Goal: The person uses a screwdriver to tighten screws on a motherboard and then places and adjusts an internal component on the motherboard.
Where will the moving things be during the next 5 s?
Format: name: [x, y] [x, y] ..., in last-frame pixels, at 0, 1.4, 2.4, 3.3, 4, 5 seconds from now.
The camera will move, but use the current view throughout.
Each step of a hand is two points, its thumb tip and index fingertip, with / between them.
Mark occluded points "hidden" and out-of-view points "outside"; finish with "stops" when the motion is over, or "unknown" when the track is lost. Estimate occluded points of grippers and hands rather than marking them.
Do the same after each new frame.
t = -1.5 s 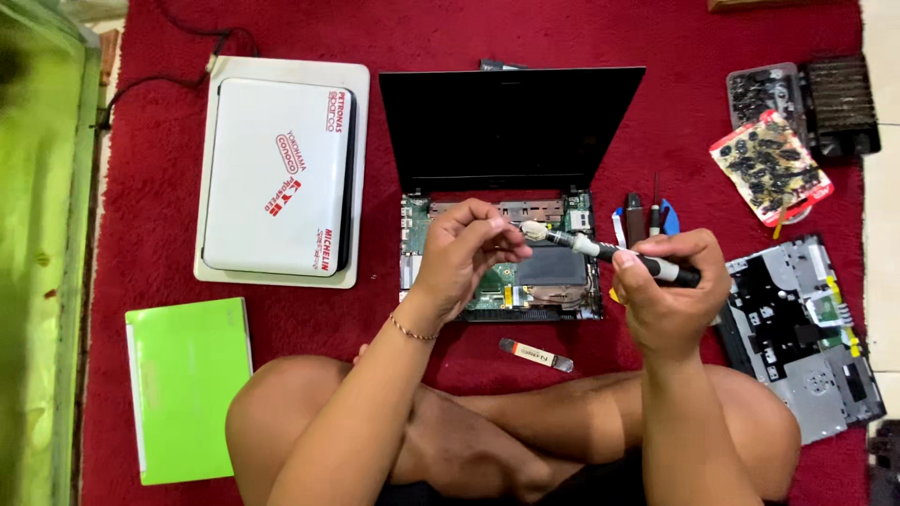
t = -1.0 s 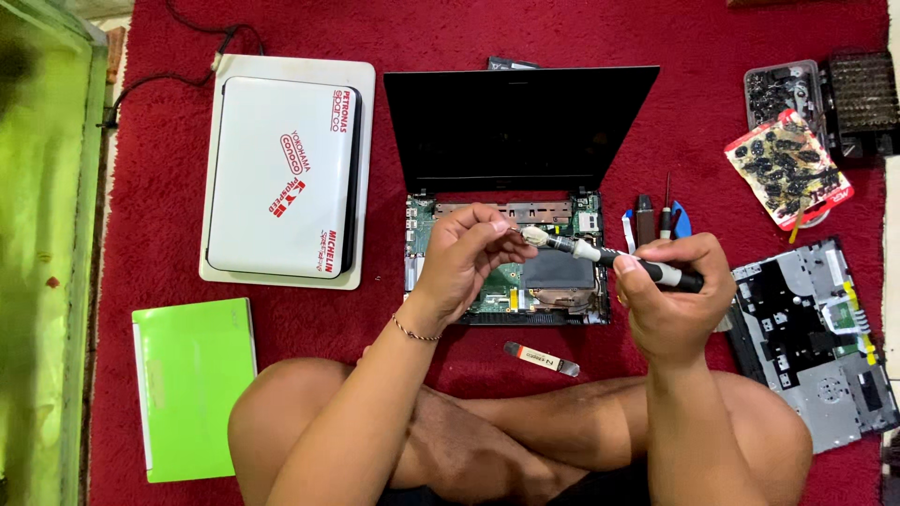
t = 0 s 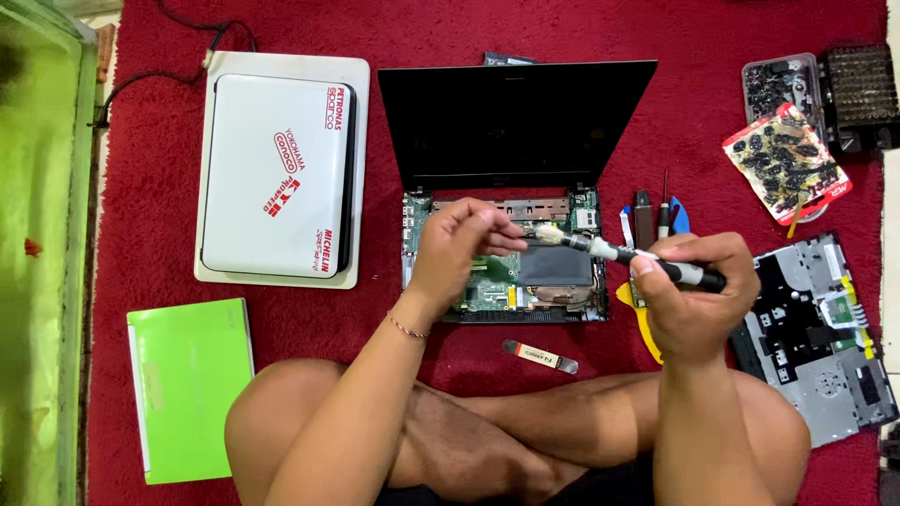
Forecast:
black and white precision screwdriver: [624, 256] [545, 209] [503, 216] [514, 214] stops
left hand: [495, 214]/[514, 227] [528, 283]/[517, 259] [520, 281]/[512, 277] [442, 255]/[449, 255] [380, 270]/[386, 269] [459, 252]/[459, 259]
right hand: [638, 257]/[671, 260] [535, 214]/[547, 203] [503, 205]/[531, 199] [502, 215]/[530, 186] [513, 208]/[535, 188] [502, 205]/[522, 190]

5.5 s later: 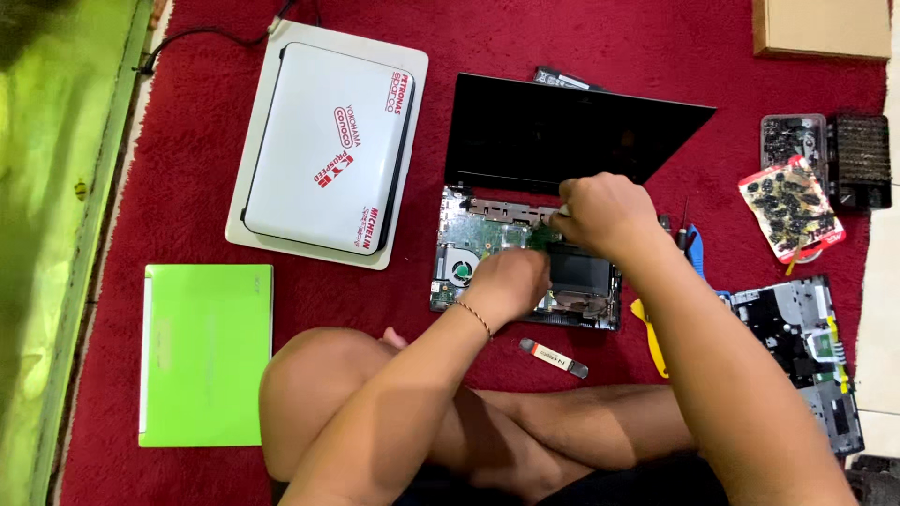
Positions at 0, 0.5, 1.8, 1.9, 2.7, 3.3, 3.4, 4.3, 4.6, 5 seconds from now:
black and white precision screwdriver: [561, 212] [633, 263] [622, 262] [623, 262] [642, 252] [617, 248] [617, 248] [606, 223] [605, 218] [586, 216]
left hand: [540, 283]/[534, 287] [535, 258]/[532, 262] [559, 235]/[559, 223] [558, 236]/[559, 224] [532, 277]/[537, 266] [533, 271]/[546, 258] [531, 272]/[546, 259] [533, 272]/[542, 264] [529, 276]/[538, 266] [430, 217]/[433, 213]
right hand: [557, 221]/[570, 209] [631, 271]/[644, 263] [627, 264]/[646, 264] [629, 263]/[648, 264] [633, 254]/[647, 245] [610, 250]/[624, 243] [611, 250]/[623, 243] [600, 225]/[625, 231] [595, 217]/[625, 217] [580, 225]/[602, 213]

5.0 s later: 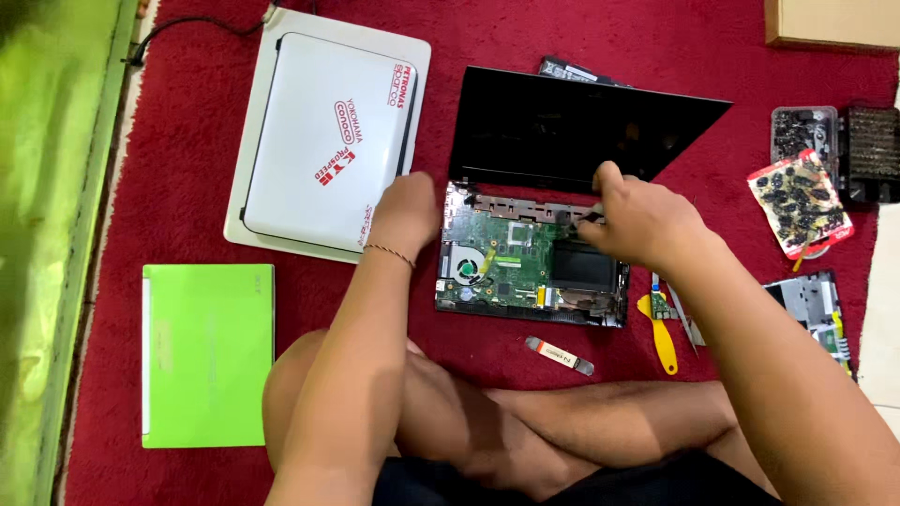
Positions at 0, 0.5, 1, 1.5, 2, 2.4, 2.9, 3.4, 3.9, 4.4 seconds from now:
black and white precision screwdriver: [592, 212] [591, 208] [595, 213] hidden hidden hidden [624, 258] [656, 280] [632, 278] [627, 280]
left hand: [432, 212]/[434, 208] [422, 229]/[428, 227] [430, 234]/[429, 234] [483, 217]/[477, 227] [490, 232]/[490, 237] [496, 240]/[499, 242] [531, 256]/[541, 250] [559, 251]/[566, 238] stops
right hand: [585, 222]/[608, 209] [588, 211]/[608, 200] [595, 209]/[619, 206] [601, 204]/[626, 209] [588, 217]/[605, 199] [581, 222]/[590, 204] [614, 265]/[631, 258] [665, 280]/[687, 281] [643, 278]/[663, 278] [637, 281]/[659, 280]

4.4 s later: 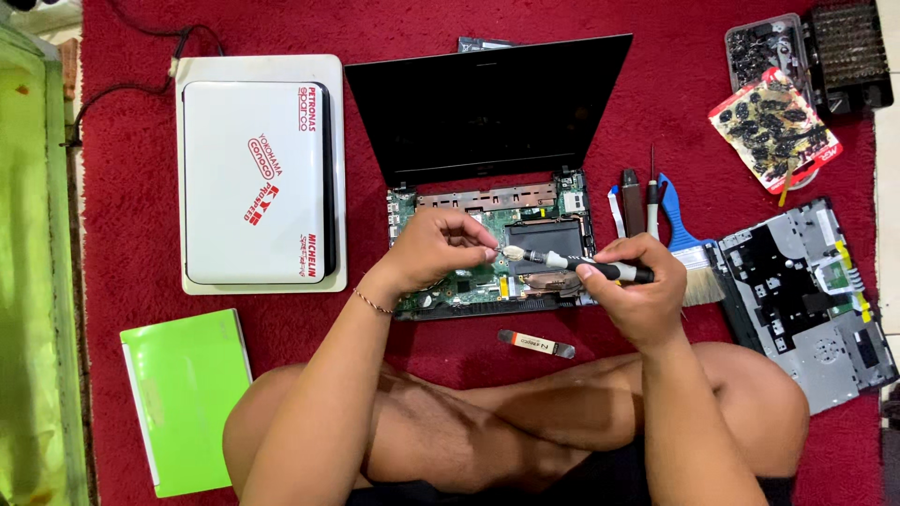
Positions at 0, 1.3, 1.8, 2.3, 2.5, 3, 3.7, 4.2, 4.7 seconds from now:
black and white precision screwdriver: [574, 263] [652, 189] [633, 163] [627, 162] [623, 161] [592, 165] [590, 162] stops
left hand: [489, 254]/[495, 237] [507, 312]/[499, 263] [499, 303]/[496, 247] [498, 303]/[497, 248] [497, 303]/[497, 247] [496, 303]/[496, 248] [486, 296]/[496, 254] [486, 300]/[495, 255] [488, 294]/[490, 247]
right hand: [585, 263]/[607, 257] [668, 189]/[687, 177] [628, 168]/[644, 157] [619, 166]/[635, 158] [613, 165]/[632, 157] [596, 157]/[623, 138] [567, 165]/[596, 136] [582, 160]/[617, 128] [580, 156]/[612, 136]

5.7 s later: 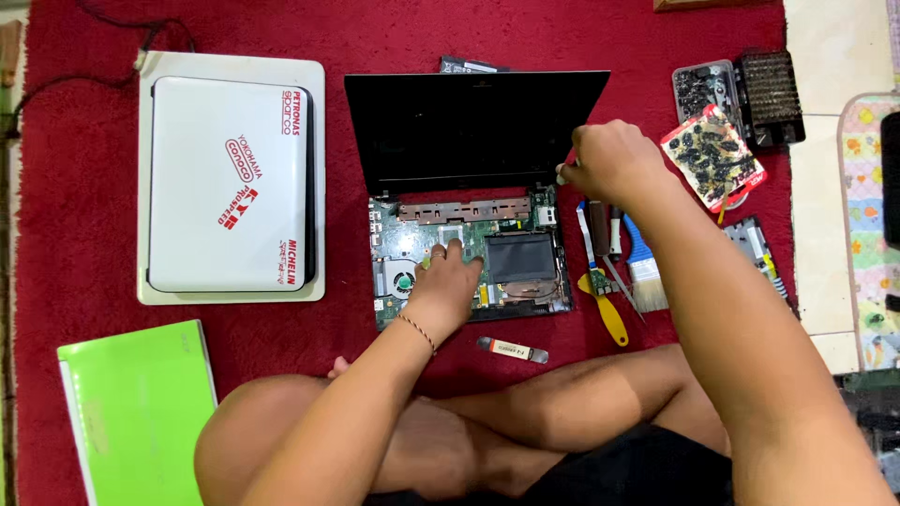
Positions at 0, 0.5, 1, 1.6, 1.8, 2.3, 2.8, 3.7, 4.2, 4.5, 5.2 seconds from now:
black and white precision screwdriver: [565, 170] [503, 231] [551, 244] [541, 233] [528, 241] [536, 251] [538, 249] [534, 252] [490, 271] [443, 284] [435, 287]
left hand: [460, 305]/[474, 266] [322, 274]/[336, 271] [346, 268]/[358, 257] [409, 236]/[410, 244] [414, 225]/[421, 225] [446, 235]/[451, 229] [447, 235]/[453, 234] [453, 242]/[459, 237] [394, 253]/[379, 261] [388, 260]/[380, 264] [378, 248]/[385, 261]
right hand: [562, 174]/[584, 160] [508, 230]/[519, 219] [567, 250]/[569, 247] [563, 240]/[575, 237] [546, 249]/[556, 244] [551, 252]/[566, 247] [556, 249]/[569, 246] [552, 250]/[566, 248] [497, 267]/[514, 255] [436, 289]/[442, 274] [426, 295]/[433, 281]

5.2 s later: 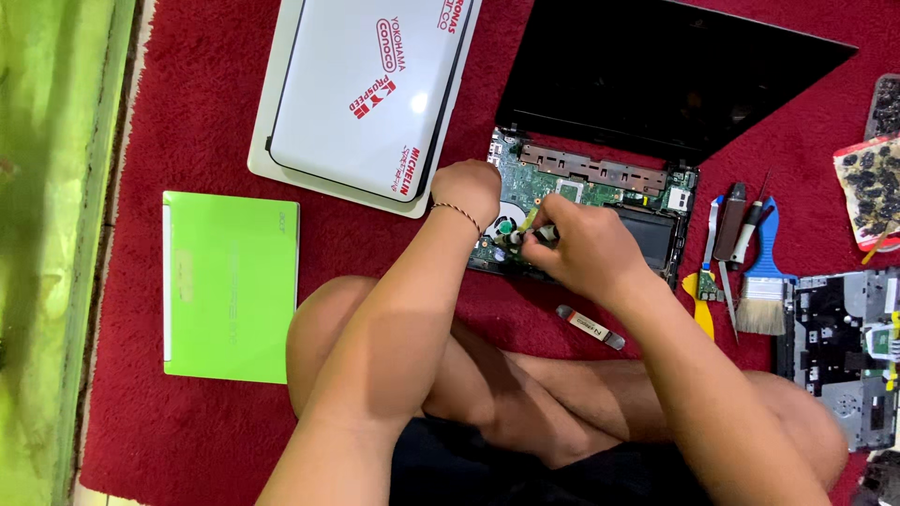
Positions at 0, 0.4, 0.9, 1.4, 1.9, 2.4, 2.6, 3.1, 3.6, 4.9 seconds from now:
black and white precision screwdriver: [541, 235] [507, 241] hidden hidden hidden hidden hidden hidden hidden [546, 260]
left hand: [485, 179]/[484, 195] [485, 180]/[485, 195] [479, 188]/[475, 196] [467, 190]/[457, 173] [488, 286]/[483, 239] [516, 275]/[503, 226] [498, 273]/[485, 221] [450, 218]/[441, 218] [435, 204]/[429, 205] [549, 174]/[552, 184]
right hand: [529, 240]/[541, 228] [509, 252]/[519, 244] [526, 240]/[518, 237] [493, 257]/[515, 225] [490, 255]/[499, 218] [501, 241]/[507, 225] [503, 249]/[513, 218] [501, 243]/[515, 225] [506, 233]/[509, 208] [530, 262]/[567, 272]

